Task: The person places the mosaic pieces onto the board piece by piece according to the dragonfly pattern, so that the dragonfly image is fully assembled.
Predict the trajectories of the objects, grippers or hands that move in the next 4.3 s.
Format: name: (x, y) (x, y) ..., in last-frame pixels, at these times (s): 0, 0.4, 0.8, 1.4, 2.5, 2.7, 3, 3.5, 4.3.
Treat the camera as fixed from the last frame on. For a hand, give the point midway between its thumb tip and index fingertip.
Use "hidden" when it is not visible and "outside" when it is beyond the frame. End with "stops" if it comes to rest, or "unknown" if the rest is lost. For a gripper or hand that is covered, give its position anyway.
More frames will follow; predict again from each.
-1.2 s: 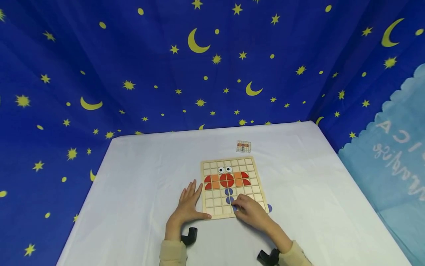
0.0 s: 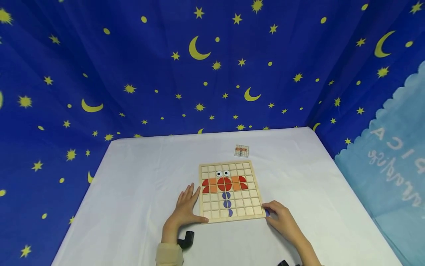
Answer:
blue semicircle mosaic piece: (268, 213) (275, 212) (272, 217) (272, 217) (261, 206) (240, 207) (228, 211) stops
right hand: (262, 213) (269, 211) (268, 216) (268, 217) (256, 205) (237, 207) (223, 212) (224, 215) unknown

